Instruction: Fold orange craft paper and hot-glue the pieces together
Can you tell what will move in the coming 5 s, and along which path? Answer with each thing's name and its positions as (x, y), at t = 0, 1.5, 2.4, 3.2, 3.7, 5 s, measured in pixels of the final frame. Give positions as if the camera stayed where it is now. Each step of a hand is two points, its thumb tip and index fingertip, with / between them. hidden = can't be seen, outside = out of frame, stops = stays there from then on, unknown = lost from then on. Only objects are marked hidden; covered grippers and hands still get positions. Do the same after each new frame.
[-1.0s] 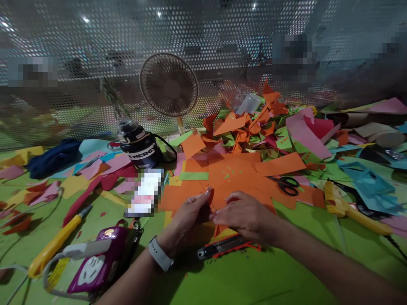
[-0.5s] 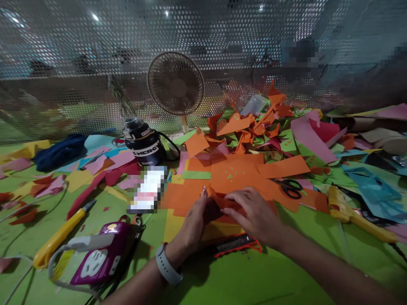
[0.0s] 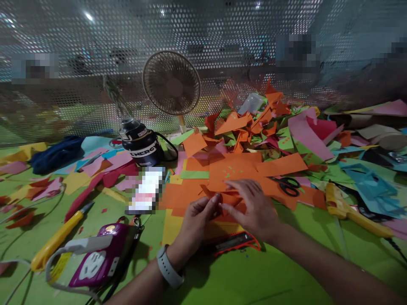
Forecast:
folded orange paper: (223, 202) (220, 196) (218, 199) (218, 198) (219, 202) (220, 192)
left hand: (221, 198)/(223, 208) (212, 193)/(212, 200) (213, 193)/(212, 203) (213, 194)/(211, 200) (222, 202)/(214, 207) (207, 186)/(216, 192)
right hand: (224, 203)/(225, 185) (230, 185)/(230, 200) (220, 197)/(219, 214) (223, 194)/(228, 210) (224, 198)/(232, 206) (236, 182)/(234, 193)

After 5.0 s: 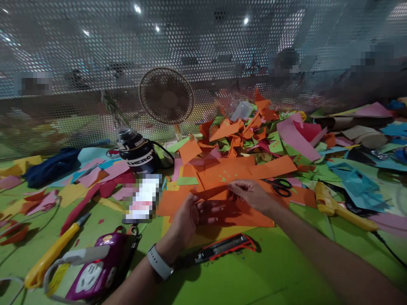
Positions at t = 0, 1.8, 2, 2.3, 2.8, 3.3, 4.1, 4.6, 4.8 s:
folded orange paper: (215, 196) (207, 206) (205, 207) (205, 209) (203, 209) (201, 207) (198, 204) (201, 206) (205, 213)
black scissors: (278, 186) (278, 186) (278, 186) (278, 186) (271, 183) (271, 183) (250, 193) (242, 183) (224, 190)
left hand: (202, 190)/(211, 196) (202, 206)/(201, 202) (202, 207)/(200, 203) (202, 208)/(200, 205) (199, 209)/(197, 206) (198, 208)/(195, 205) (194, 205)/(191, 201) (197, 204)/(194, 199) (199, 208)/(199, 203)

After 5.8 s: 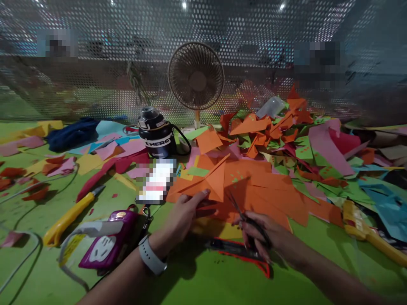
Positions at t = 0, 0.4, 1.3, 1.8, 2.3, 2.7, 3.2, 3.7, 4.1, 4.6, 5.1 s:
folded orange paper: (213, 182) (216, 184) (218, 189) (218, 188) (218, 187) (217, 188) (220, 190) (221, 192) (223, 193) stops
left hand: (210, 190)/(206, 198) (214, 194)/(212, 202) (217, 196)/(217, 206) (217, 196)/(215, 206) (216, 195)/(214, 205) (217, 196)/(213, 205) (220, 198)/(220, 210) (223, 200)/(223, 214) (224, 201)/(225, 219) (225, 202)/(226, 222) (225, 203)/(223, 223)
right hand: (239, 221)/(236, 227) (232, 230)/(230, 236) (231, 230)/(231, 234) (232, 234)/(232, 236) (232, 236)/(231, 237) stops

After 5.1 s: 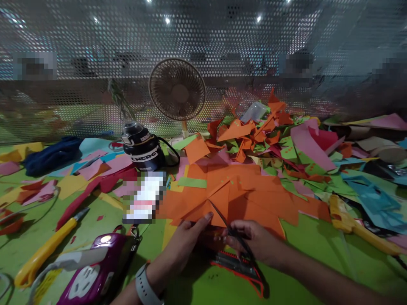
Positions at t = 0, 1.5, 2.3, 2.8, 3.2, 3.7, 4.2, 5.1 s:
folded orange paper: (215, 204) hidden (195, 191) (192, 188) (196, 206) (207, 226) (215, 225) (212, 223)
black scissors: (232, 233) (284, 182) (286, 188) (290, 193) (293, 198) stops
right hand: (222, 249)/(226, 245) (284, 182)/(282, 179) (289, 193)/(286, 189) (259, 204)/(258, 183) (253, 208)/(249, 186) (228, 222)/(224, 223) (227, 219)/(223, 221) (219, 214)/(220, 216)

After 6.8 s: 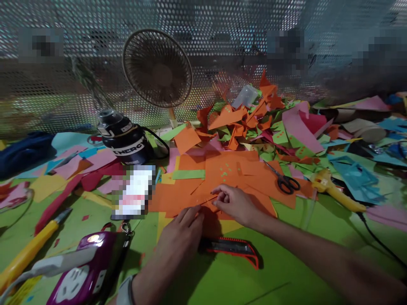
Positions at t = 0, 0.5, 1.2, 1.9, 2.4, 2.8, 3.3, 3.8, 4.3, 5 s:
left hand: (197, 222)/(204, 218) (210, 225)/(212, 219) (216, 231)/(210, 221) (219, 232)/(210, 224) (226, 236)/(210, 222) (229, 240)/(211, 225) (229, 242)/(211, 222) (228, 243)/(209, 227) (231, 246)/(210, 223) (229, 245)/(208, 227)
right hand: (215, 203)/(211, 195) (214, 201)/(210, 194) (214, 200)/(210, 193) (214, 200)/(209, 195) (215, 201)/(212, 193) (218, 200)/(222, 200) (217, 203)/(221, 204) (217, 204)/(222, 205) (219, 206)/(229, 209) (215, 213)/(231, 211)

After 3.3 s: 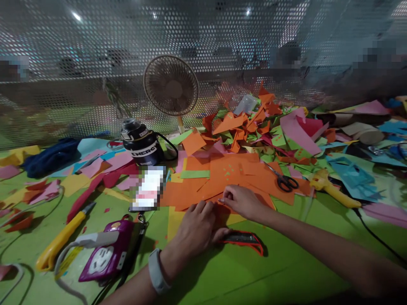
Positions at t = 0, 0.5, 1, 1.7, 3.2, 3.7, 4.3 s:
folded orange paper: (214, 203) (214, 203) (215, 203) (215, 205) (213, 204) (216, 197) (222, 204)
left hand: (232, 232)/(216, 217) (231, 233)/(214, 221) (234, 235)/(215, 218) (231, 235)/(213, 221) (198, 205)/(201, 203) (199, 200)/(206, 199) (220, 204)/(222, 201)
right hand: (221, 199)/(224, 200) (221, 201)/(225, 201) (223, 202)/(232, 205) (219, 208)/(234, 206) (224, 206)/(236, 208) (239, 204)/(230, 193) (234, 208)/(229, 207)

